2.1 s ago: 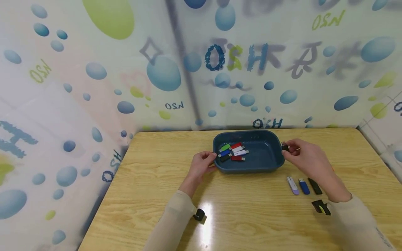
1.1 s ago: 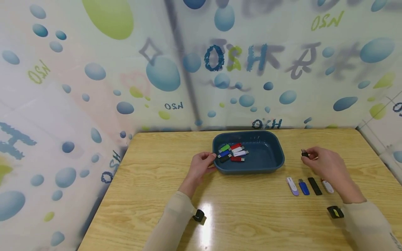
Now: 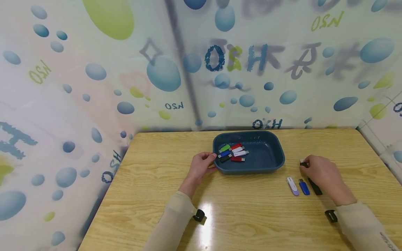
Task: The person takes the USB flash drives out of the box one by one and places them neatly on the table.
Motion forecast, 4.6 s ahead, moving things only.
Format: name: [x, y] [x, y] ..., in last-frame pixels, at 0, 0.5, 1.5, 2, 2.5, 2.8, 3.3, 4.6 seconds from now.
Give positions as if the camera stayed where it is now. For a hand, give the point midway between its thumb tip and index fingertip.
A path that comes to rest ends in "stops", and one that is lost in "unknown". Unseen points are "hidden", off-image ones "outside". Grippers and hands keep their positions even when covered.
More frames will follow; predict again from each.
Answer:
right hand: [301, 169] [301, 171] [305, 154] [294, 147] [265, 147] [251, 149] [233, 154] [236, 162]

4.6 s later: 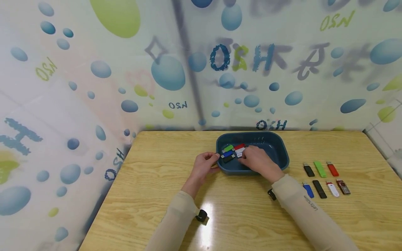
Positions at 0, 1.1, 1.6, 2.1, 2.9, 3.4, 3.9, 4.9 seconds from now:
dark red USB flash drive: hidden hidden hidden [258, 146] [288, 142] [301, 146] [314, 147] [299, 165]
right hand: [239, 162] [249, 160] [250, 158] [255, 149] [279, 145] [293, 149] [306, 151] [295, 169]

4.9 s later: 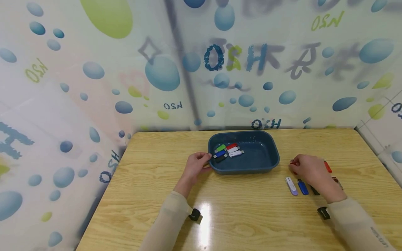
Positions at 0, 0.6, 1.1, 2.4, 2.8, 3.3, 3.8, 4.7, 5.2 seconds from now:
right hand: [289, 167] [289, 170] [289, 170] [252, 150] [239, 150] [232, 153] [231, 154] [237, 153] [238, 157]

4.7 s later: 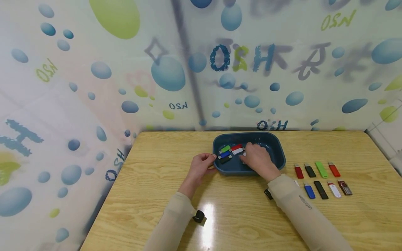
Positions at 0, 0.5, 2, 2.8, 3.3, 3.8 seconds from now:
white USB flash drive: [244, 153] [245, 152] [253, 149] [275, 143] [287, 146] [295, 152]
right hand: [242, 155] [243, 158] [251, 151] [271, 144] [282, 147] [291, 153]

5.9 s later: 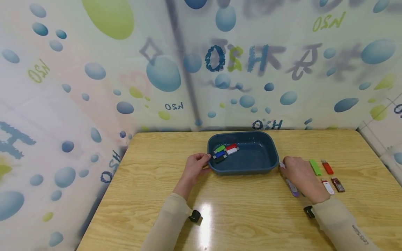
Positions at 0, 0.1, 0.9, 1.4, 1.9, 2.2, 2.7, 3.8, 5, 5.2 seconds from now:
right hand: [281, 170] [281, 170] [291, 160] [297, 146] [261, 153] [243, 155] [222, 160] [216, 163] [222, 159] [222, 159]

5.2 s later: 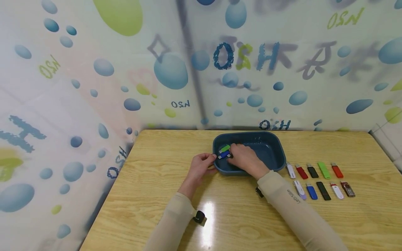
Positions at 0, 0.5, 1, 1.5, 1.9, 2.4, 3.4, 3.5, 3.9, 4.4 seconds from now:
black USB flash drive: [229, 158] [231, 156] [241, 152] [255, 147] [271, 142] [287, 140] [288, 147] [288, 148] [286, 151] hidden
right hand: [227, 158] [229, 160] [236, 154] [251, 150] [267, 146] [283, 143] [284, 149] [284, 151] [283, 153] [282, 155]

